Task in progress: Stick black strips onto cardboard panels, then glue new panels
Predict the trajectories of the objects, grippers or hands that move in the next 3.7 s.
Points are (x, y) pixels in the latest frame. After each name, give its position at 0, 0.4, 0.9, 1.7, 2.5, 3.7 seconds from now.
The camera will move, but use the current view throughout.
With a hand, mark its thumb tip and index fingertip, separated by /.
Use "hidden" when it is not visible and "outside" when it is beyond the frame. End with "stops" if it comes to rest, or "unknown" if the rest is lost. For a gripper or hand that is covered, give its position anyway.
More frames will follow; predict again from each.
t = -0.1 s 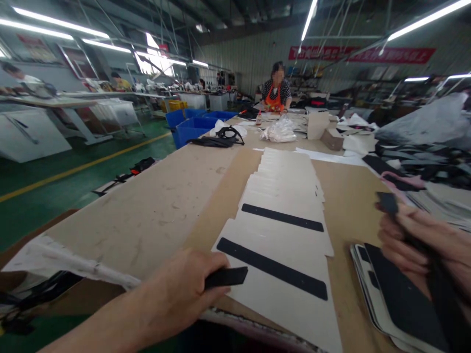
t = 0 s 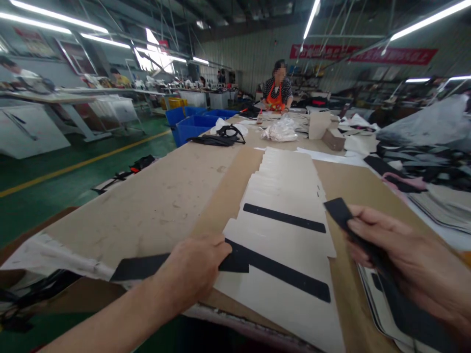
bunch of black strips: (173, 265) (189, 254) (188, 253) (187, 248) (185, 247) (192, 243)
black strip: (383, 265) (285, 254) (271, 251) (276, 240) stops
left hand: (215, 262)/(226, 262) (222, 255)/(234, 246) (222, 258)/(233, 247) (217, 253)/(232, 246) (213, 252)/(232, 241) (219, 243)/(241, 231)
right hand: (330, 220)/(324, 220) (251, 227)/(251, 224) (240, 230)/(235, 227) (297, 251)/(286, 236) (323, 260)/(320, 251) (321, 271)/(289, 246)

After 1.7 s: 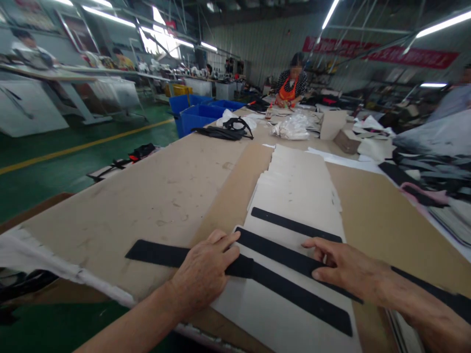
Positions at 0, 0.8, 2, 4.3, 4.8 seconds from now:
bunch of black strips: (188, 258) (186, 257) (194, 252) (147, 327) outside
black strip: (294, 260) (269, 262) (263, 253) (406, 286) (406, 286)
cardboard panel: (296, 230) (296, 230) (296, 230) (283, 295) (282, 303)
left hand: (221, 265)/(238, 257) (216, 263)/(238, 250) (224, 253)/(249, 239) (197, 321)/(231, 283) outside/(316, 323)
right hand: (314, 271)/(300, 250) (345, 284)/(340, 271) (342, 296)/(304, 262) unknown

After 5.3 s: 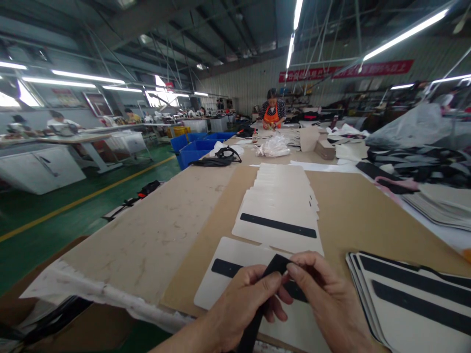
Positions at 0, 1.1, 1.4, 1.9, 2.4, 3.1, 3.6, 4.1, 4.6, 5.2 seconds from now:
bunch of black strips: (258, 312) (244, 301) (174, 293) (184, 275) (185, 275) (183, 274) (181, 273) (181, 271) (180, 271) (190, 271)
black strip: hidden (293, 285) (320, 251) (271, 269) (267, 267) (265, 258) (266, 258) (266, 255) (266, 255) (262, 255)
left hand: (286, 275)/(290, 291) (267, 302)/(269, 311) (210, 286)/(226, 282) (217, 275)/(228, 262) (216, 277)/(228, 260) (215, 275)/(225, 265) (214, 272)/(227, 261) (213, 271)/(226, 259) (213, 269)/(225, 255) (240, 270)/(238, 248)
right hand: (290, 264)/(290, 273) (332, 243)/(325, 245) (294, 222)/(296, 227) (233, 245)/(230, 242) (230, 246)/(227, 247) (235, 247)/(232, 241) (304, 266)/(303, 265) (309, 261)/(310, 263) (312, 263)/(307, 261) (303, 273)/(274, 254)

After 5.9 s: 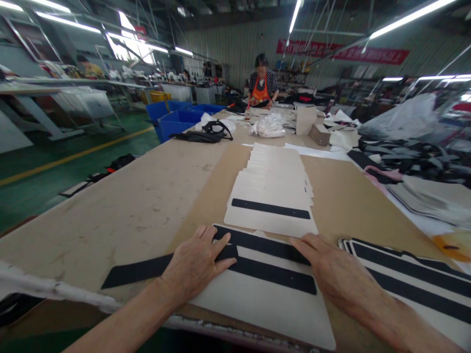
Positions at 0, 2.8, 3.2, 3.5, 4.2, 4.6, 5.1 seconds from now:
bunch of black strips: (169, 266) (192, 225) (186, 242) (177, 254) (207, 299) (288, 281) (292, 241)
cardboard panel: (270, 214) (273, 210) (274, 215) (273, 223) (261, 265) stops
left hand: (231, 260)/(229, 235) (228, 211)/(232, 209) (229, 230)/(233, 225) (223, 238)/(231, 228) (233, 233)/(241, 240) (271, 258)/(275, 243) (219, 247)/(222, 243)
right hand: (322, 260)/(291, 245) (333, 284)/(322, 275) (299, 251)/(300, 242) (305, 246)/(303, 234) (299, 282)/(296, 298) (285, 252)/(279, 259) (269, 229)/(268, 233)

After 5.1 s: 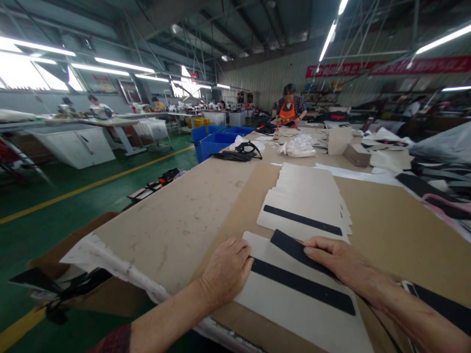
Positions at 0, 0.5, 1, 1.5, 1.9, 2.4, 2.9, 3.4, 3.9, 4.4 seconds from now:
bunch of black strips: (327, 267) (296, 259) (296, 259) (294, 257) (293, 255) stops
left hand: (251, 259)/(253, 257) (249, 260)/(249, 255) (250, 260)/(251, 243) (249, 259)/(251, 243) (250, 258)/(251, 242) (250, 258)/(251, 241) (249, 257)/(251, 242) (276, 284)/(271, 240) (275, 287)/(266, 242) (273, 284)/(265, 244)
right hand: (302, 250)/(300, 254) (267, 241)/(265, 243) (266, 242)/(265, 244) (332, 268)/(331, 266) (331, 263)/(333, 263) (331, 263)/(334, 263) (332, 262)/(334, 264) (314, 274)/(284, 250) (347, 286)/(315, 262) (333, 270)/(304, 256)

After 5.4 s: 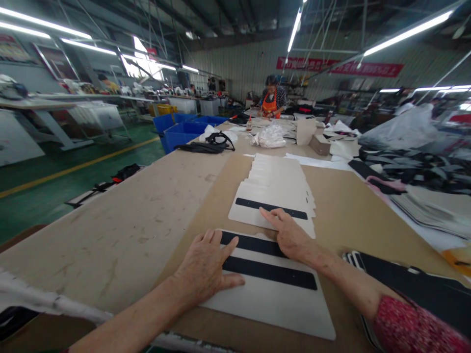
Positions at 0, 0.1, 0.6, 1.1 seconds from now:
right hand: (283, 236)/(259, 218) (281, 235)/(260, 228) (275, 238)/(252, 224) (306, 247)/(285, 245)

